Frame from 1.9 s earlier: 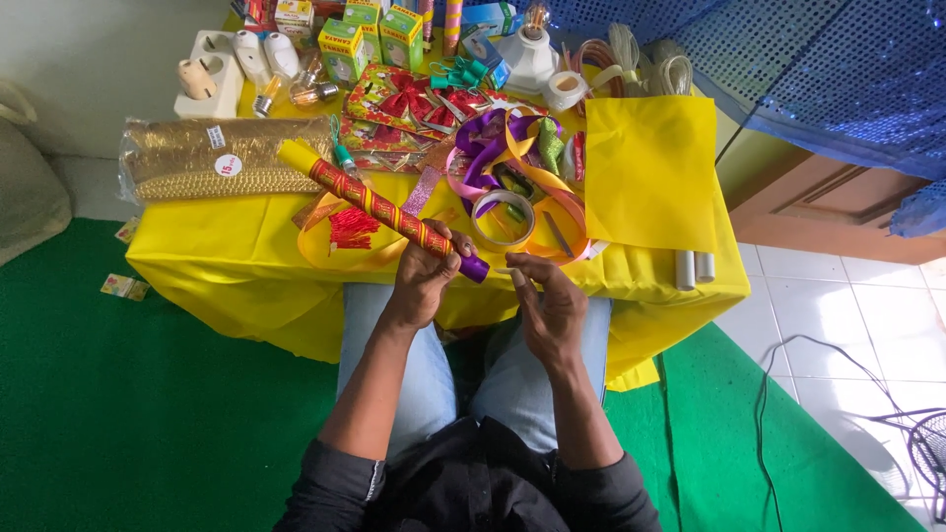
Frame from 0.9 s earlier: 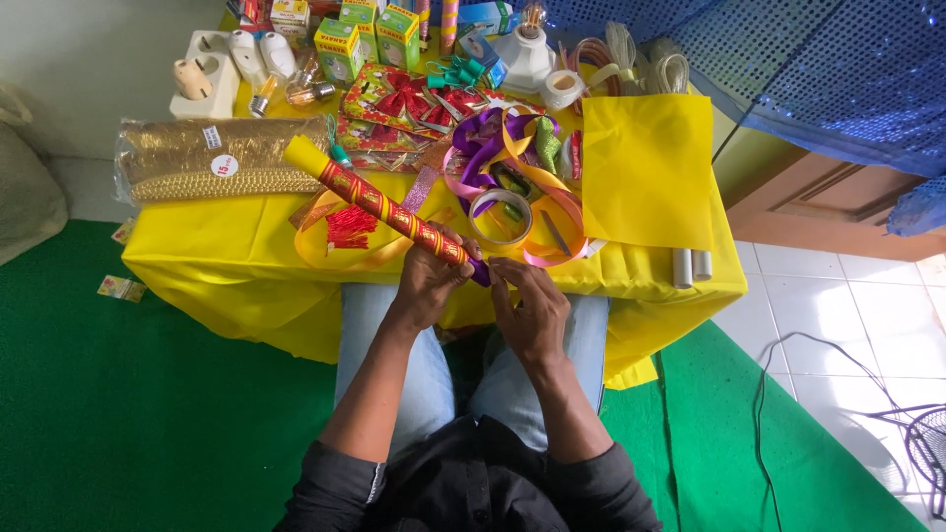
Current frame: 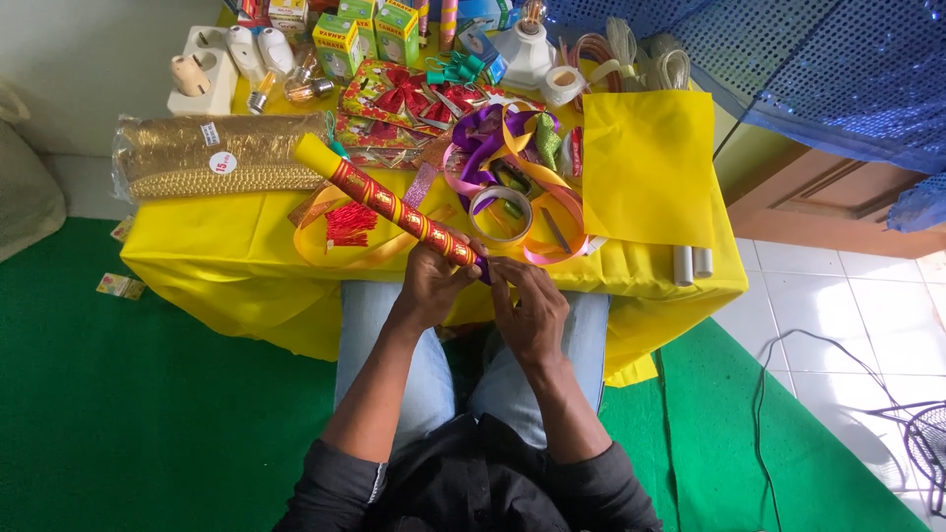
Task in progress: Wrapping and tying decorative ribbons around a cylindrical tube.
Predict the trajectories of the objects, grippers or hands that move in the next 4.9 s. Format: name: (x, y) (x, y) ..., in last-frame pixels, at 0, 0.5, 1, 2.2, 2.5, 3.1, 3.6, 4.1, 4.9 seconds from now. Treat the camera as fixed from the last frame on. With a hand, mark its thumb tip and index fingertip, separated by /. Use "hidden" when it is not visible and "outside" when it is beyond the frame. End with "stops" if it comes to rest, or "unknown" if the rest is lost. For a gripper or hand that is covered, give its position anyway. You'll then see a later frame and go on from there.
red and gold decorated tube: (396, 210) (397, 201) (413, 184) (420, 115) (401, 133) (421, 142) (428, 141) (428, 139) (415, 138)
left hand: (482, 269)/(472, 247) (486, 274)/(469, 245) (493, 260)/(458, 226) (440, 187)/(432, 173) (433, 188)/(415, 171) (454, 211)/(434, 182) (450, 209)/(442, 195) (449, 206)/(443, 194) (441, 207)/(439, 190)
right hand: (495, 274)/(490, 266) (484, 277)/(484, 264) (475, 279)/(481, 258) (467, 248)/(478, 221) (513, 227)/(508, 218) stops

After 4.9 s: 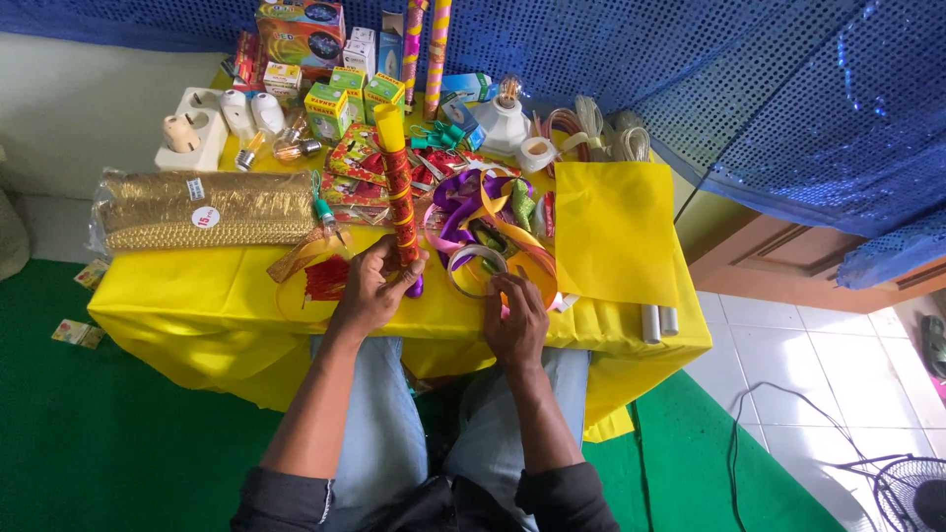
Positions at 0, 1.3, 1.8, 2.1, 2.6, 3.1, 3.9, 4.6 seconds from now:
red and gold decorated tube: (401, 199) (407, 208) (411, 208) (393, 198) (400, 202) (383, 203) (351, 200) (342, 200)
left hand: (423, 265)/(422, 247) (421, 265)/(418, 254) (420, 269)/(419, 254) (416, 263)/(420, 248) (425, 267)/(423, 254) (405, 259)/(411, 240) (369, 241)/(379, 231) (358, 240)/(375, 226)
right hand: (493, 285)/(490, 277) (491, 286)/(487, 279) (491, 287)/(487, 279) (492, 285)/(487, 281) (493, 285)/(490, 279) (493, 285)/(491, 276) (449, 295)/(445, 292) (390, 256)/(391, 250)

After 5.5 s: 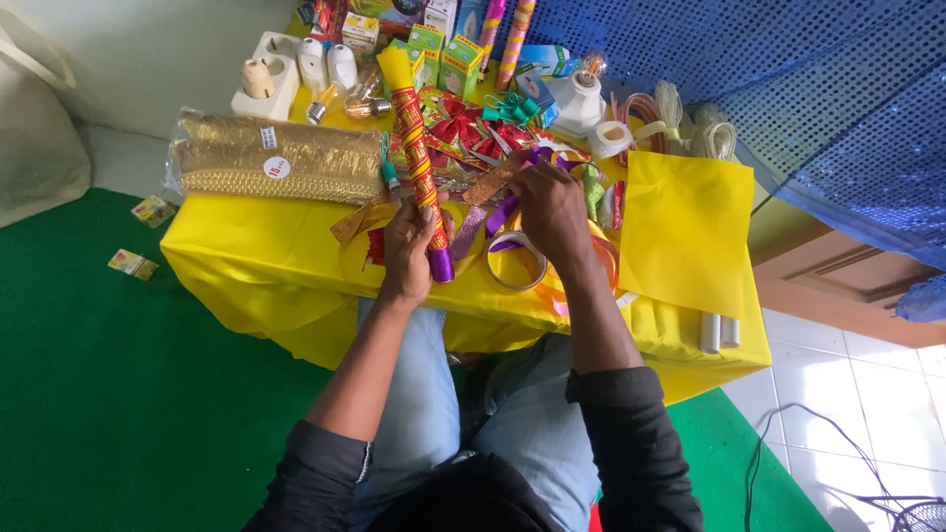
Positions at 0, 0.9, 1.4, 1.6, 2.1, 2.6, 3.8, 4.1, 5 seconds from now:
red and gold decorated tube: (420, 166) (423, 167) (427, 166) (427, 166) (434, 163) (434, 167) (433, 166) (434, 166) (440, 169)
green glitter ribbon: (594, 191) (594, 191) (594, 191) (594, 191) (594, 191) (594, 191) (574, 191) (578, 199) (545, 194)
tangle of purple, yellow and pink satin ribbons: (547, 199) (547, 194) (548, 202) (549, 202) (578, 197) stops
right hand: (517, 185)/(512, 189) (539, 223)/(530, 212) (593, 224)/(591, 219) (587, 225)/(582, 222) (634, 295)/(616, 283) outside (520, 199)/(508, 183) (500, 206)/(490, 176) (608, 164)/(602, 154)

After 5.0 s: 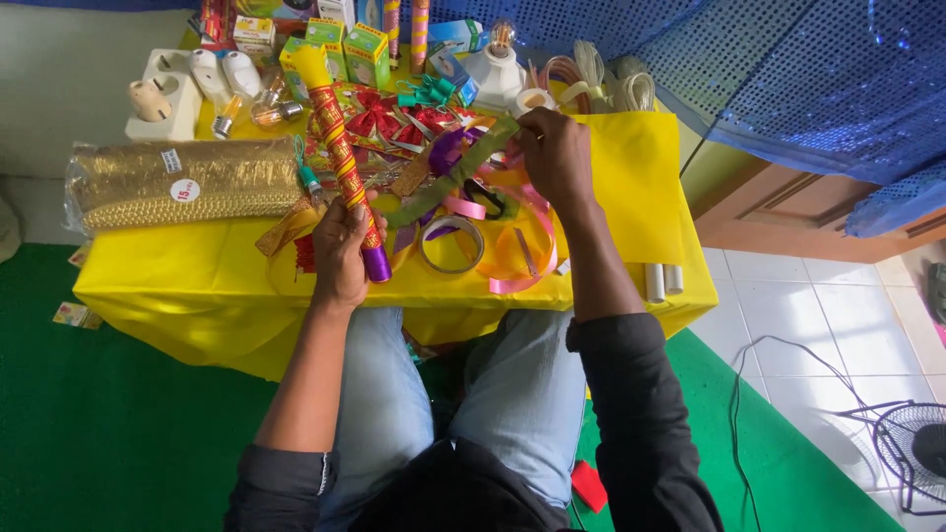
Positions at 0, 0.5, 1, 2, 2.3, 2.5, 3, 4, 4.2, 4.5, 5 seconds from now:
green glitter ribbon: (455, 173) (476, 143) (471, 115) (435, 215) stops
tangle of purple, yellow and pink satin ribbons: (482, 180) (482, 180) (482, 180) (482, 180) (464, 168) (460, 167) (501, 174) (441, 177) (412, 190) stops
right hand: (520, 133)/(514, 124) (527, 87)/(517, 68) (493, 50)/(481, 50) (533, 160)/(539, 147) (469, 179)/(467, 136) (480, 178)/(478, 163) (561, 122)/(557, 134) (491, 147)/(487, 129) (427, 174)/(412, 164) (455, 173)/(456, 167) (426, 179)/(425, 174)

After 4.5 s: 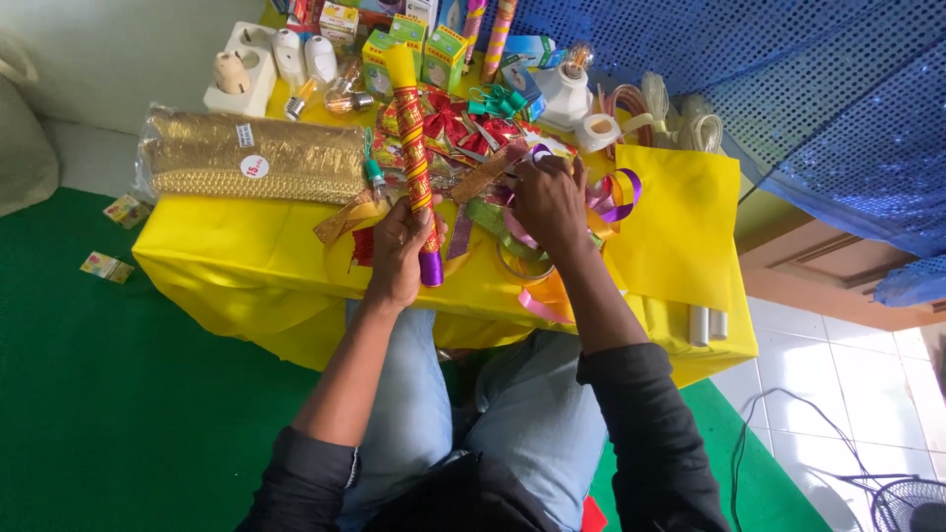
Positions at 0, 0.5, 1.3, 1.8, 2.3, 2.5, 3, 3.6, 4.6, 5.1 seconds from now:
red and gold decorated tube: (417, 166) (417, 165) (421, 164) (427, 167) (413, 165) (409, 165) (399, 166) (407, 162) (440, 170) (441, 175)
copper glitter ribbon strip: (485, 173) (477, 177) (566, 127) (571, 188) (588, 218) (558, 221) (483, 208) (465, 219) stops
left hand: (426, 212)/(437, 202) (427, 212)/(438, 201) (431, 212)/(441, 200) (441, 219)/(446, 207) (430, 212)/(438, 197) (424, 212)/(434, 198) (407, 210)/(425, 199) (423, 214)/(433, 197) (416, 212)/(446, 227) (423, 213)/(449, 220)
right hand: (516, 184)/(517, 179) (487, 186)/(487, 182) (592, 135)/(592, 125) (586, 161)/(585, 156) (585, 174)/(576, 180) (551, 175)/(544, 179) (485, 213)/(476, 200) (450, 243)/(449, 245) (481, 210)/(479, 198) (479, 214)/(476, 202)

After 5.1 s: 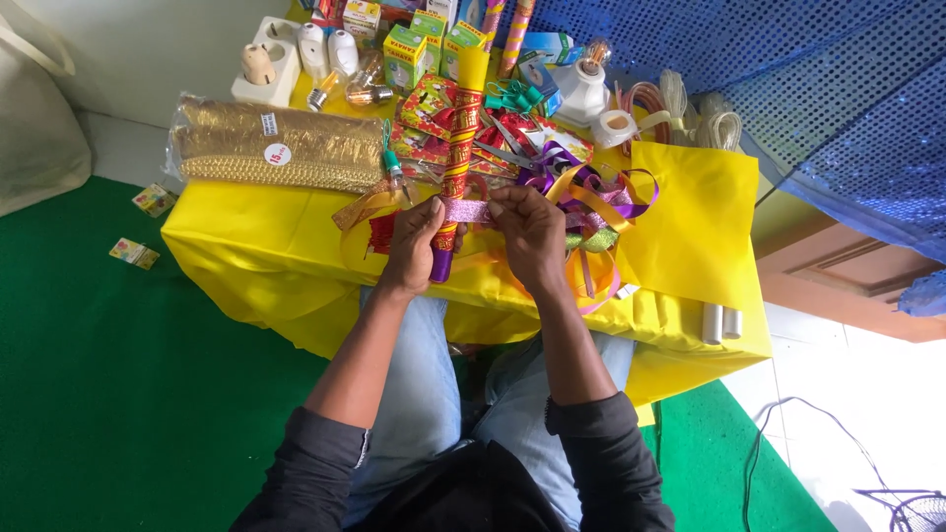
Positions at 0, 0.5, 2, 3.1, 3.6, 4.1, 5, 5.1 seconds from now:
red and gold decorated tube: (457, 166) (431, 154) (433, 155) (484, 165) (472, 169) (469, 165) (432, 153) (438, 155)
copper glitter ribbon strip: (479, 197) (479, 197) (493, 196) (483, 229) (467, 217) (475, 216) (469, 195) (469, 195)
pink glitter ribbon strip: (469, 211) (486, 184) (454, 236) stops
left hand: (438, 202)/(463, 210) (414, 196)/(444, 198) (416, 197)/(449, 192) (490, 255)/(486, 200) (440, 202)/(462, 219) (443, 204)/(461, 196) (414, 196)/(441, 192) (418, 195)/(446, 193)
right hand: (492, 204)/(490, 193) (515, 190)/(514, 179) (514, 187)/(502, 179) (485, 212)/(513, 255) (491, 212)/(517, 257) (496, 207)/(523, 249) (472, 232)/(471, 227) (451, 251)/(455, 249)

